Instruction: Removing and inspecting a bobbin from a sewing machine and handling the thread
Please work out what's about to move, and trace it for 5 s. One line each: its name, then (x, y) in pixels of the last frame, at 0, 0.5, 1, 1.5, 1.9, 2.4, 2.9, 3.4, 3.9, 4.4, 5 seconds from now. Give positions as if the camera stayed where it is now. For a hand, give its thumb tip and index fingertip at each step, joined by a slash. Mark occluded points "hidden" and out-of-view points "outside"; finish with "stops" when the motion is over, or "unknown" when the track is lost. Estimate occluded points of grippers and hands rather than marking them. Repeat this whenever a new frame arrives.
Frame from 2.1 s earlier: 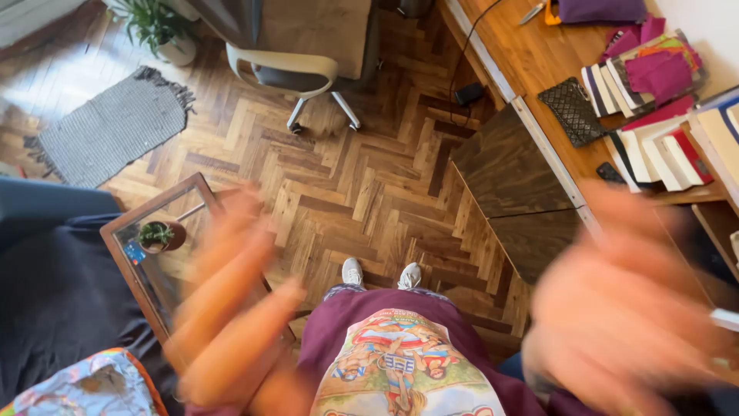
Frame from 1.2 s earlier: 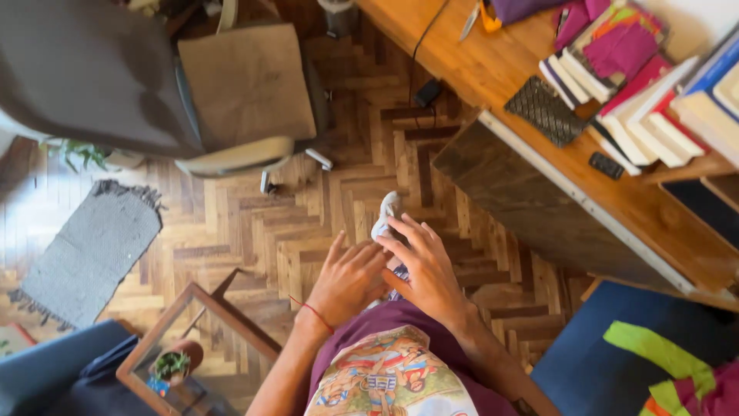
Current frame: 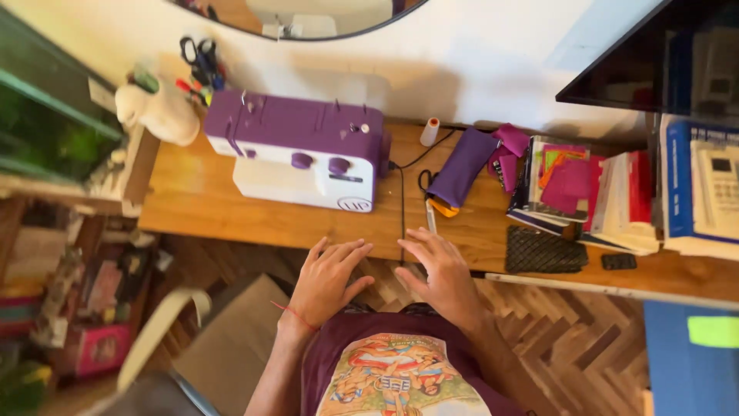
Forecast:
left hand: (372, 282)/(371, 247) (297, 234)/(299, 202) (327, 244)/(330, 211) (374, 293)/(371, 264) (300, 234)/(298, 232) (187, 124)/(203, 114) (196, 120)/(206, 108) (201, 122)/(212, 113) (204, 120)/(215, 120) (180, 135)/(190, 113) (177, 158)/(177, 150)
right hand: (395, 270)/(397, 242) (326, 227)/(331, 200) (359, 234)/(364, 208) (396, 271)/(401, 245) (386, 245)/(387, 232) (394, 167)/(390, 161) (404, 159)/(404, 153) (427, 138)/(440, 133) (406, 153)/(405, 143) (364, 214)/(377, 200) (355, 212)/(373, 197)

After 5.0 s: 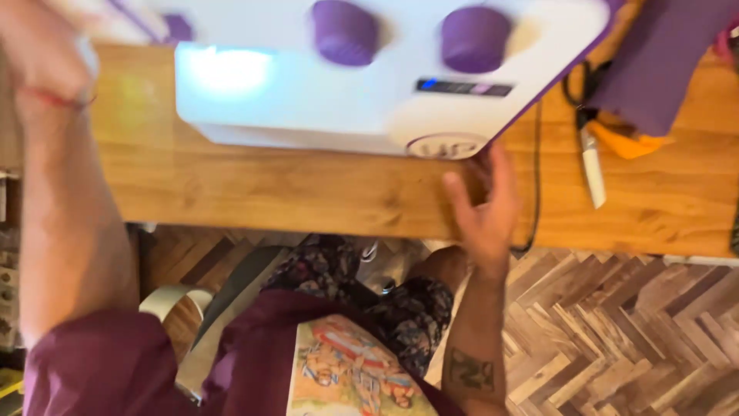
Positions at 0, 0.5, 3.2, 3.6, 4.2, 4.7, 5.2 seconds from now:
white sewing machine extension table: (237, 102) (237, 102) (237, 102) (237, 102) (264, 117) (223, 121) (105, 122)
left hand: (72, 84)/(72, 66) (217, 87)/(189, 54) (276, 151)/(219, 54) (247, 133)/(187, 37) (238, 109)/(189, 35) (182, 124)/(166, 61) (55, 118)/outside
right hand: (451, 177)/(487, 141) (313, 220)/(326, 195) unknown

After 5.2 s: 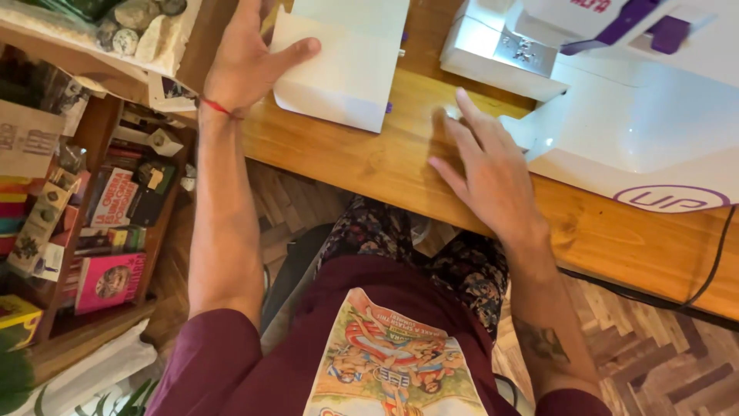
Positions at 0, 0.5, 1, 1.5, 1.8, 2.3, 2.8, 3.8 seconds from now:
silver bobbin case: hidden hidden hidden hidden (497, 94) (474, 140) (471, 171) (465, 249)
left hand: (317, 41)/outside (445, 83)/(449, 62) (514, 116)/(510, 75) (505, 82)/(493, 84) (485, 101)/(469, 111) (466, 156)/(466, 144) (434, 229)/(441, 223) (463, 269)/(470, 240)
right hand: (433, 158)/(449, 123) (414, 157)/(437, 120) (451, 166)/(485, 120) (454, 165)/(473, 129) (500, 163)/(530, 123) (471, 152)/(480, 142) (424, 228)/(427, 205) (514, 251)/(528, 228)

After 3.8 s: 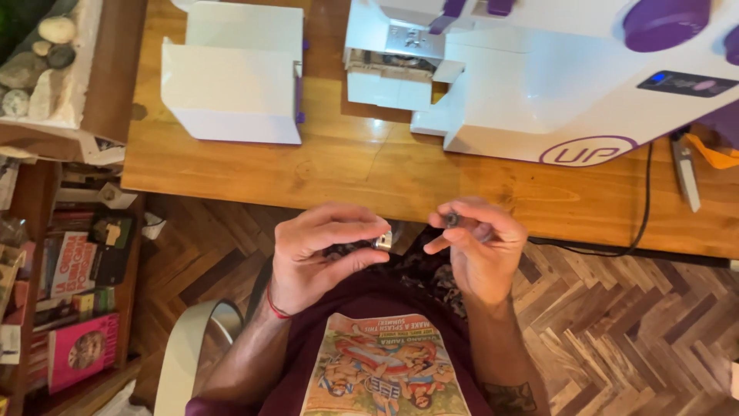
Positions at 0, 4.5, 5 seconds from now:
silver bobbin case: (383, 240) (434, 169) (434, 169)
bobbin with dark thread: (451, 218) outside outside
left hand: (388, 260)/(384, 230) (626, 312)/(634, 300) (658, 290)/(735, 255)

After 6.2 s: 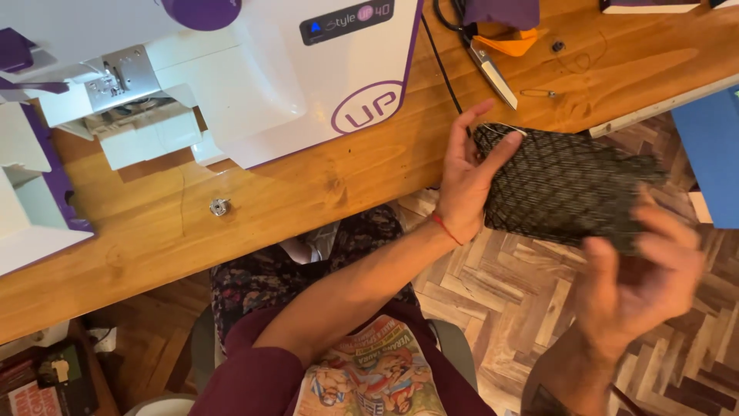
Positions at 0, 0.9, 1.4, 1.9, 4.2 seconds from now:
black and gold patterned fabric pouch: (566, 188) (642, 213) (517, 217) (492, 241) (499, 289)
metal safety pin: (503, 129) (519, 109) (527, 99) stops
left hand: (512, 139)/(501, 112) (555, 85)/(557, 67) (480, 177)/(512, 163) (452, 170)/(477, 170) (430, 300)/(423, 275)
right hand: (591, 245)/(632, 238) (718, 250)/(734, 260) (509, 268)/(533, 270) (505, 298)/(499, 307) (454, 300)/(538, 261)

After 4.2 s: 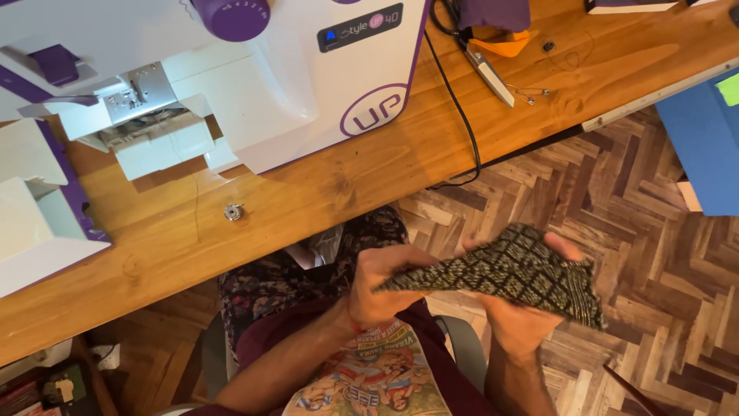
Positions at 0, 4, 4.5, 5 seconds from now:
black and gold patterned fabric pouch: (508, 272) (238, 292) (271, 306) (373, 330)
left hand: (443, 285)/(435, 262) (258, 307)/(235, 276) (293, 322)/(276, 282) (356, 342)/(360, 304)

